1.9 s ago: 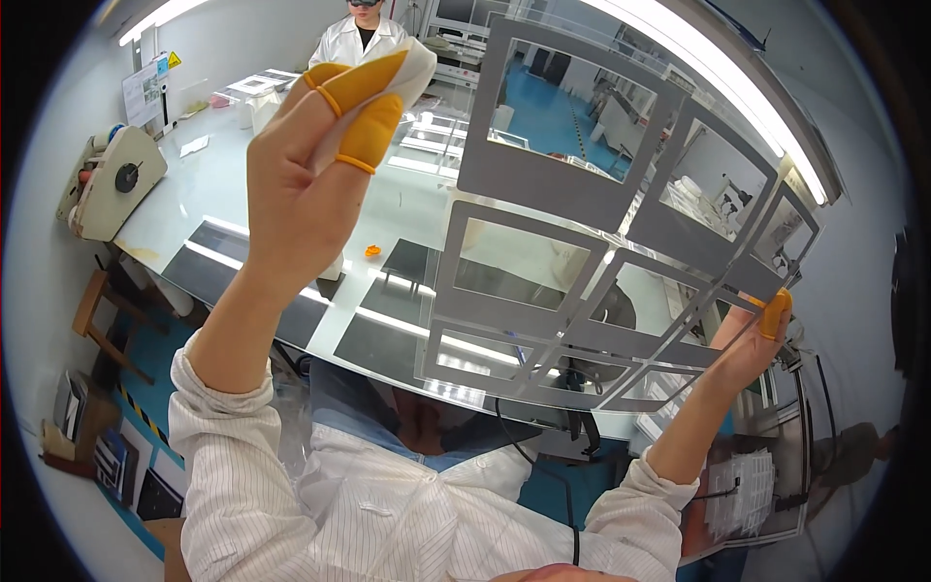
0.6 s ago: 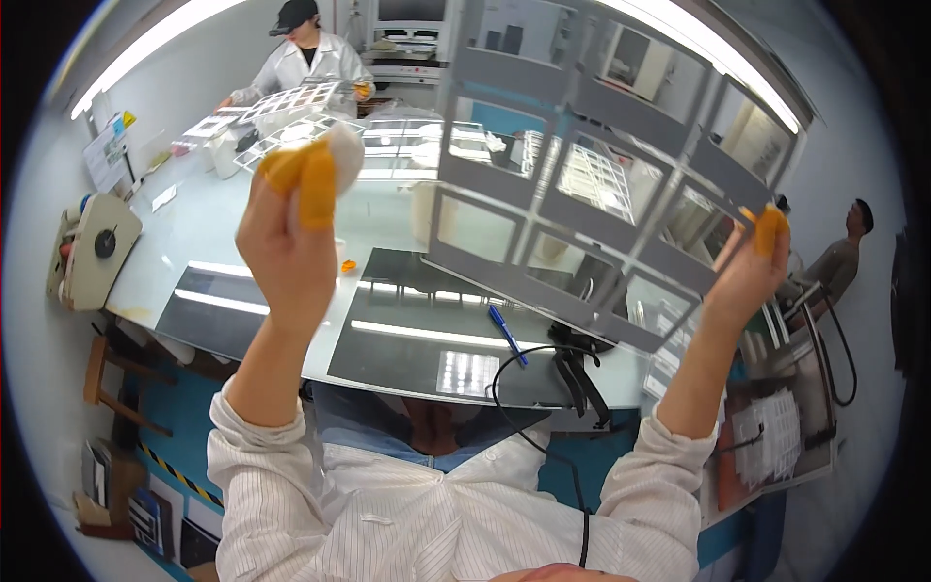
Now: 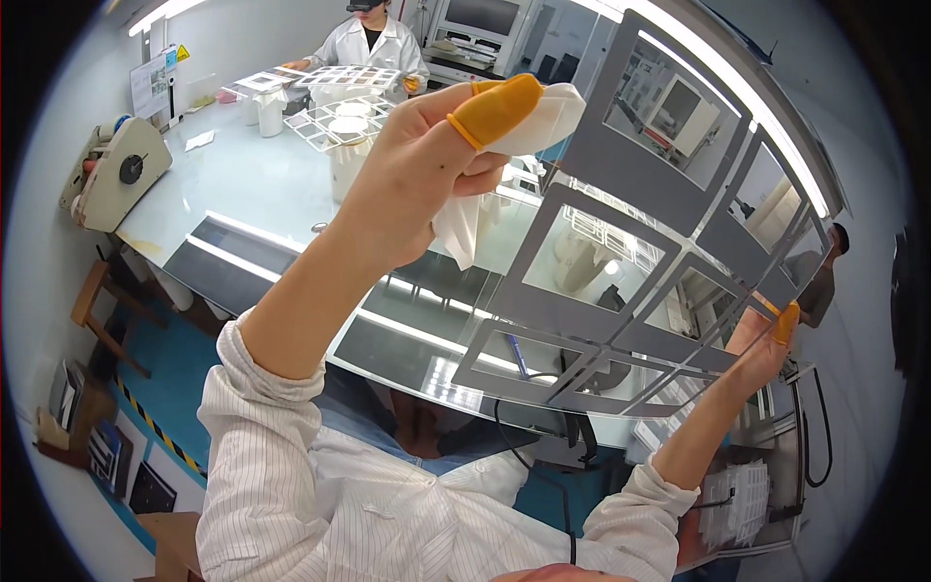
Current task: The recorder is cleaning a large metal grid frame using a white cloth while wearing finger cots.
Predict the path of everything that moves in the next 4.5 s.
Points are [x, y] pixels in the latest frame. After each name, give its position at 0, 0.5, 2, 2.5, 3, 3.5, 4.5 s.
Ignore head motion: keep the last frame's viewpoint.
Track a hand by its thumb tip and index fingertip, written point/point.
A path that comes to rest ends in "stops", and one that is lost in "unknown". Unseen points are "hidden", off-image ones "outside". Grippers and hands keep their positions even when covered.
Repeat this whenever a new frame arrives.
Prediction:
gray and white grid frame panel: [676, 269] [672, 277] [668, 288] [656, 289] [648, 288] [648, 299] [625, 283]
white cloth: [516, 143] [476, 177] [532, 157] [514, 208] [504, 210] [539, 179] [416, 152]
left hand: [499, 110]/[542, 108] [532, 134]/[540, 103] [515, 136]/[542, 120] [518, 149]/[541, 138] [504, 151]/[526, 141] [489, 80]/[585, 146] [392, 114]/[419, 91]
right hand: [793, 319]/[792, 301] [794, 323]/[789, 304] [797, 341]/[796, 320] [790, 339]/[789, 321] stops

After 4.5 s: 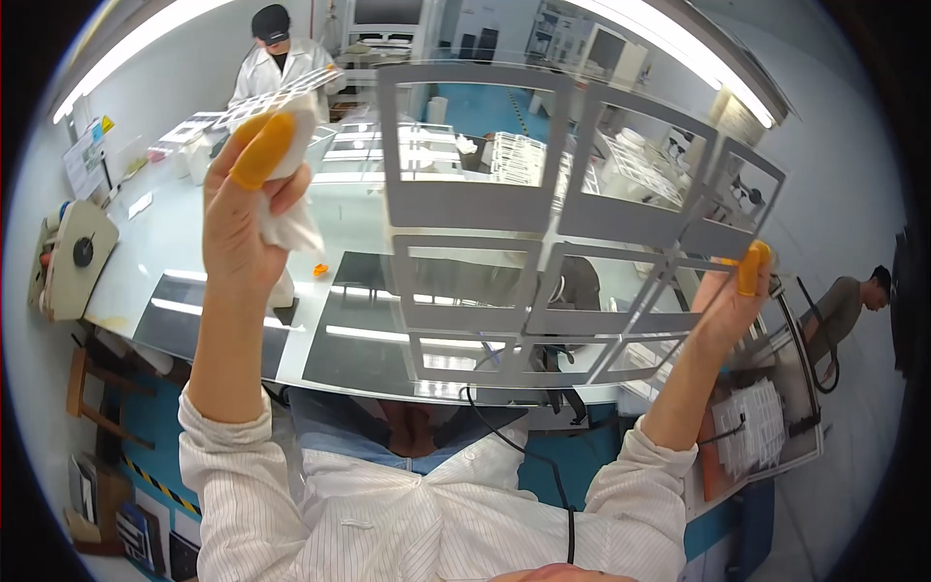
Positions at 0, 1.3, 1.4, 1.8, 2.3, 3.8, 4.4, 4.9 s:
gray and white grid frame panel: [567, 240] [426, 112] [394, 121] [402, 149] [398, 161] stops
white cloth: [291, 175] [407, 246] [413, 249] [389, 183] [378, 209] [267, 238] [279, 249] [268, 265]
gray and white grid frame panel: hidden [663, 357] [663, 357] [663, 357] [663, 357] [663, 357] [647, 349] [622, 349]
left hand: [257, 148]/[283, 116] [425, 251]/[412, 250] [405, 225]/[404, 238] [386, 156]/[394, 169] [382, 187]/[388, 192] [265, 257]/[262, 246] [284, 271]/[282, 255] [510, 339]/[521, 345]
right hand: [755, 263]/[754, 243] [589, 127]/[566, 112] [540, 167]/[524, 159] [587, 327]/[582, 321] [600, 368]/[594, 365] [629, 385]/[640, 373] [638, 380]/[641, 373] [673, 358]/[680, 358]

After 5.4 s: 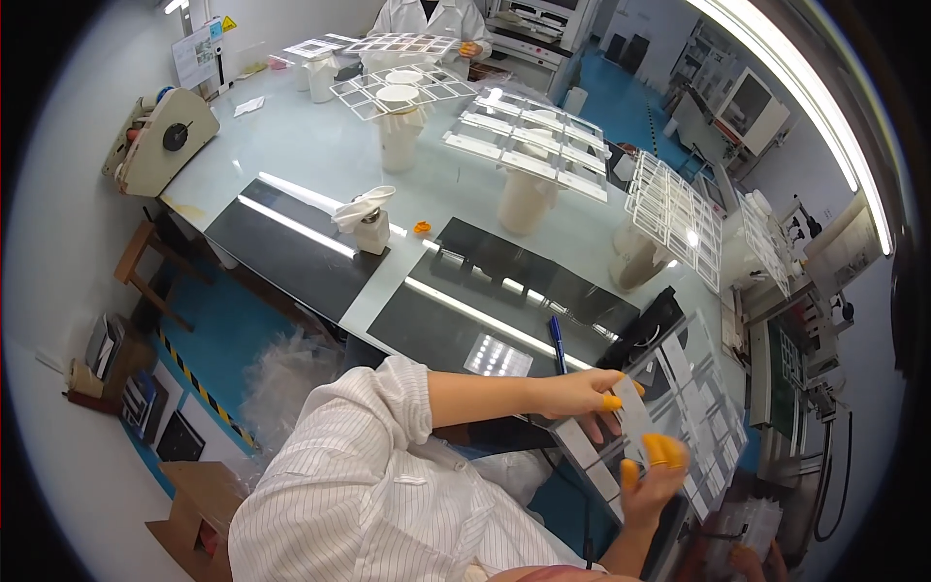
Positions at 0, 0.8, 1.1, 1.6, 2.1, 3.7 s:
gray and white grid frame panel: [658, 429] [465, 342] [492, 361] [501, 369] [487, 376] [561, 252]
left hand: [621, 403]/[639, 393] [493, 230]/[500, 198] [585, 266]/[592, 245] [574, 283]/[579, 270] [569, 270]/[572, 265] [379, 348]/[365, 349]
right hand: [633, 458]/[656, 442] [581, 336]/[575, 305] [577, 375]/[572, 343] [573, 380]/[569, 348] [562, 375]/[554, 348] [754, 234]/[747, 218]

